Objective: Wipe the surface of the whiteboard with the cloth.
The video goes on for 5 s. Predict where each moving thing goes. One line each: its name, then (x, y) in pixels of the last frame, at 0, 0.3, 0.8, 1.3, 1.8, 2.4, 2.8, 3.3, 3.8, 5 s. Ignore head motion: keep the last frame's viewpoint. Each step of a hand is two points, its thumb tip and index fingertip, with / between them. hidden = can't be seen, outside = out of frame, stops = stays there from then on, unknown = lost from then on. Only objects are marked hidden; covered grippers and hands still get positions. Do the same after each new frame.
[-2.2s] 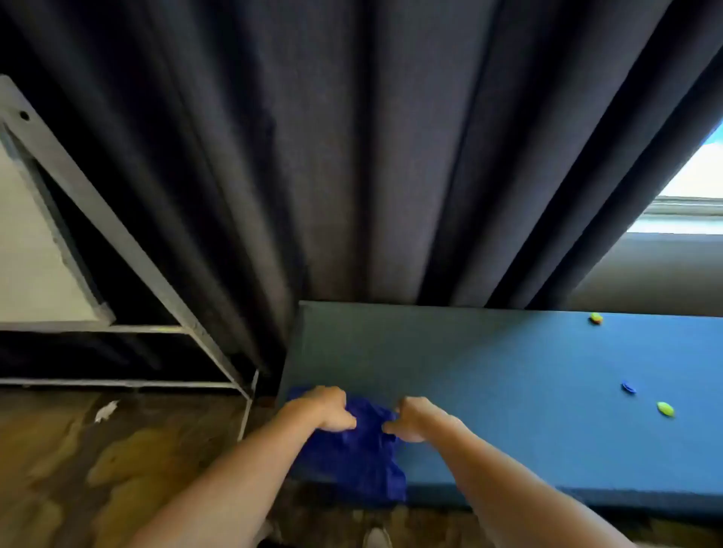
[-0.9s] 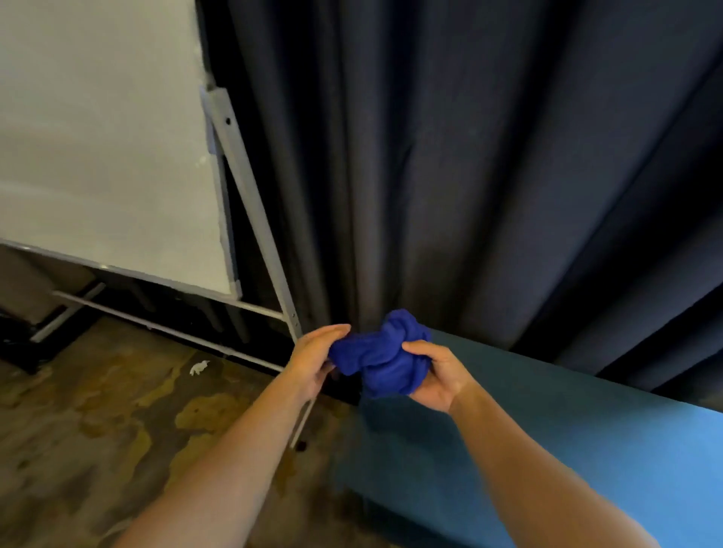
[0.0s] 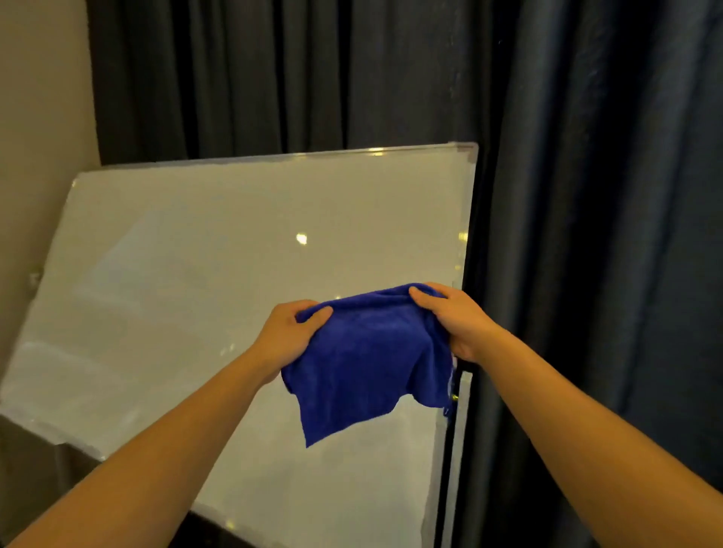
blue cloth: (368, 359) (352, 267) (313, 173) (305, 177) (349, 172) (305, 184) (313, 179) (358, 176) (435, 180) (417, 473)
left hand: (329, 307)/(336, 321) (315, 222)/(317, 241) (291, 135)/(291, 142) (295, 138)/(293, 148) (277, 163)/(276, 163) (279, 184)/(279, 157) (287, 186)/(284, 158) (316, 189)/(316, 159) (369, 209)/(373, 173) (404, 337)/(443, 314)
right hand: (408, 289)/(401, 291) (388, 212)/(382, 217) (314, 152)/(334, 127) (307, 156)/(306, 150) (337, 168)/(363, 157) (287, 197)/(295, 177) (299, 189)/(303, 168) (350, 178)/(355, 156) (419, 173)/(451, 155) (417, 432)/(452, 470)

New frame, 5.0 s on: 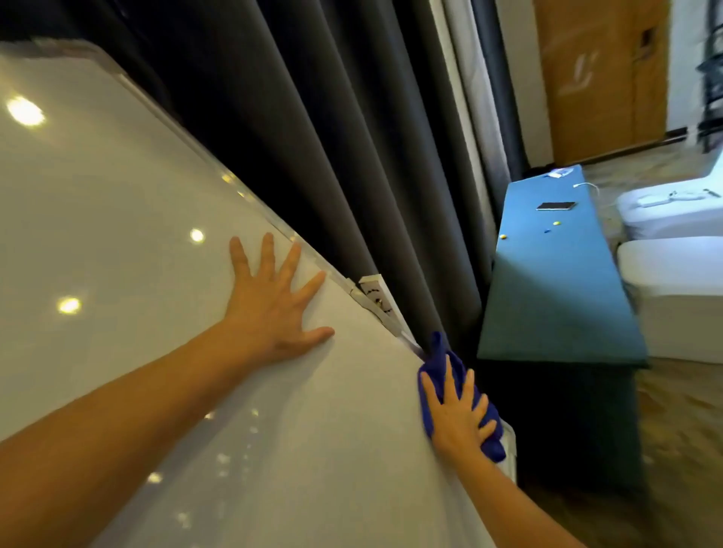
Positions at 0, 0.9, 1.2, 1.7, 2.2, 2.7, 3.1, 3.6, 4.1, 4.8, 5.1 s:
blue cloth: (454, 398) (467, 434) (471, 444) (502, 486) (540, 520) (583, 533) (632, 527) outside outside outside outside
left hand: (335, 323)/(323, 262) (392, 419)/(390, 350) (406, 441)/(404, 370) (459, 488)/(441, 423) outside/(484, 473) outside outside outside outside outside outside
right hand: (424, 377)/(448, 360) (454, 425)/(471, 412) (445, 428)/(462, 410) (501, 458)/(511, 471) (532, 472)/(521, 501) (582, 490)/(577, 520) (584, 488)/(597, 528) outside outside outside outside

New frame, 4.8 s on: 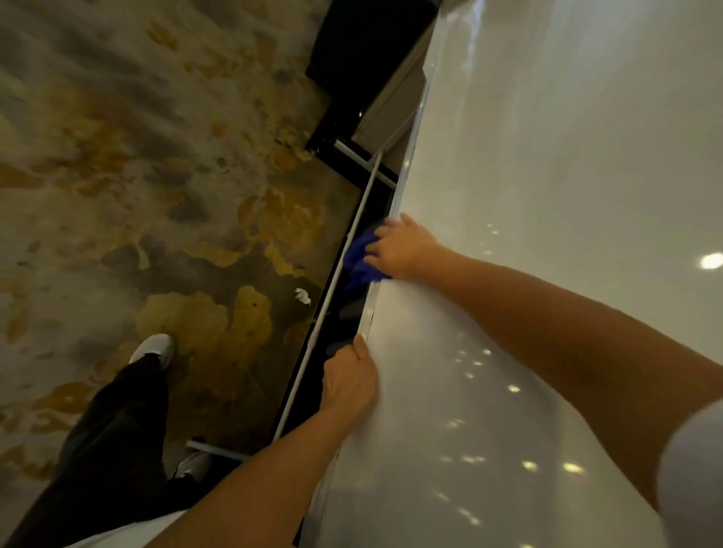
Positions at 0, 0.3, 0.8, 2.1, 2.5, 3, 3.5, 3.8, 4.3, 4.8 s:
blue cloth: (368, 255) (353, 296) (385, 223) (412, 125) (413, 117) (431, 84) (445, 72) (442, 52) (448, 28) (450, 24)
left hand: (356, 334)/(362, 355) (354, 324)/(353, 345) (382, 301)/(386, 334) (423, 159)/(422, 187) (439, 135)/(433, 160) (423, 96)/(437, 122) (425, 89)/(438, 119) (428, 57)/(449, 73) (442, 35)/(457, 53) (442, 26)/(459, 43)
right hand: (368, 261)/(374, 255) (353, 291)/(360, 286) (386, 228)/(389, 222) (411, 135)/(408, 134) (419, 121)/(415, 128) (436, 87)/(430, 84) (451, 66)/(442, 74) (442, 51)/(444, 55) (447, 34)/(449, 17) (447, 28)/(450, 18)

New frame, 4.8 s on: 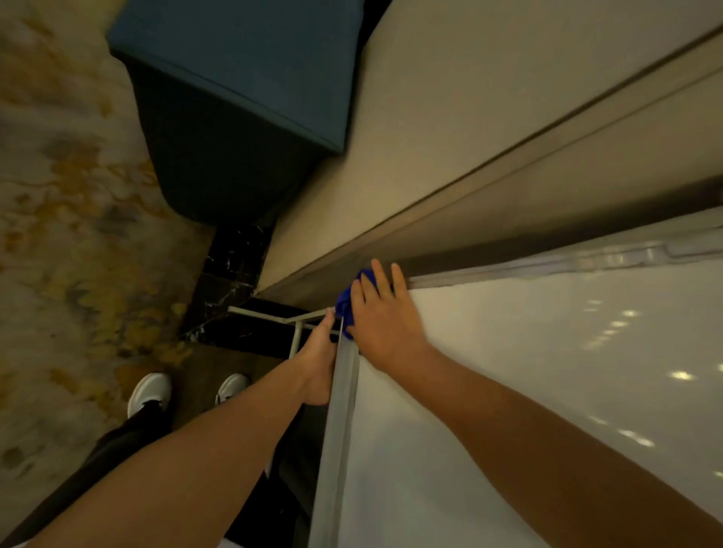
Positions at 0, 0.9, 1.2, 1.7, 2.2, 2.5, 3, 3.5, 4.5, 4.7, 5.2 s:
blue cloth: (355, 298) (500, 295) (555, 278) (707, 288) outside outside outside outside hidden outside hidden
left hand: (337, 306)/(380, 346) (456, 267)/(448, 278) (518, 255)/(532, 272) (591, 260)/(640, 277) (662, 282)/(577, 276) (671, 278)/(584, 277) (678, 286)/(562, 298) outside outside outside outside
right hand: (348, 318)/(356, 273) (514, 312)/(518, 276) (541, 314)/(547, 273) (622, 366)/(653, 297) outside outside outside outside unknown

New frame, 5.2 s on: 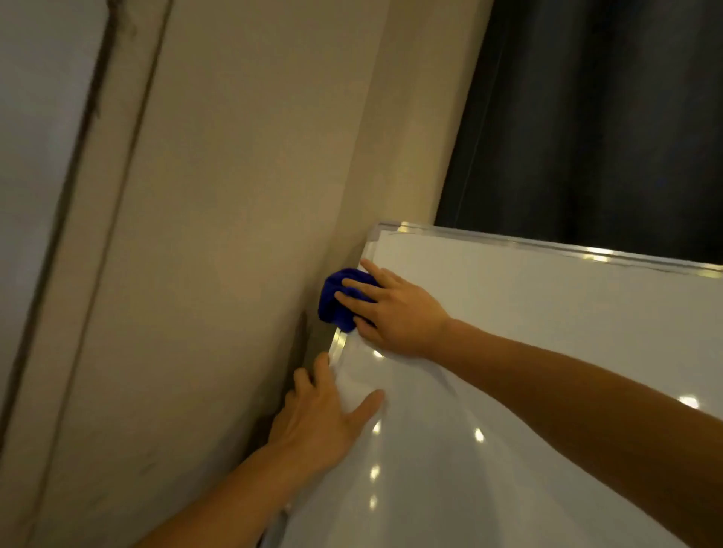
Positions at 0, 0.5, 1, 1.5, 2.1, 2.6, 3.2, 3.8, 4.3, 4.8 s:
blue cloth: (348, 297) (403, 222) (536, 241) outside outside outside outside outside outside outside
left hand: (384, 393)/(330, 350) (388, 241)/(385, 232) (510, 230)/(496, 233) (585, 252)/(567, 249) outside outside outside outside outside outside
right hand: (354, 315)/(339, 287) (402, 238)/(402, 209) (549, 257)/(533, 231) outside outside outside outside outside outside outside

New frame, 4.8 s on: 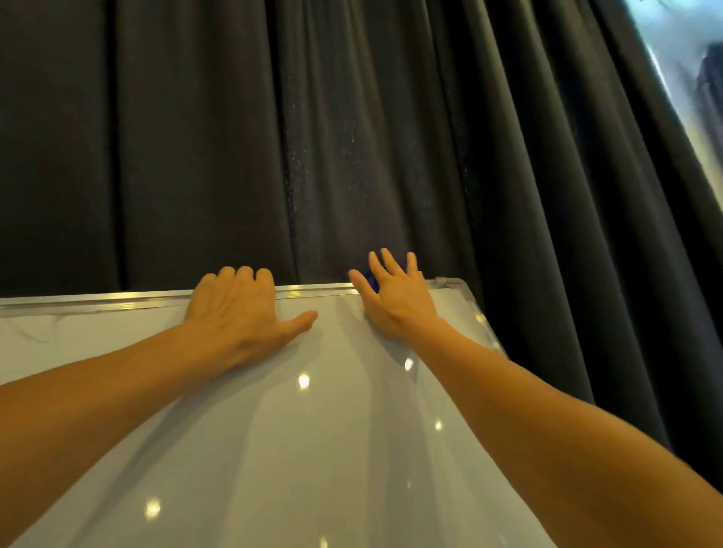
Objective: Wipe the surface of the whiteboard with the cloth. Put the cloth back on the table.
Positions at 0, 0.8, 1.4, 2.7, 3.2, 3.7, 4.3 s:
blue cloth: (376, 284) (415, 283) (457, 317) hidden hidden outside outside
left hand: (321, 314)/(264, 295) (401, 320)/(352, 289) (448, 340)/(412, 291) unknown
right hand: (354, 274)/(373, 251) (410, 280)/(408, 260) (469, 340)/(472, 314) unknown

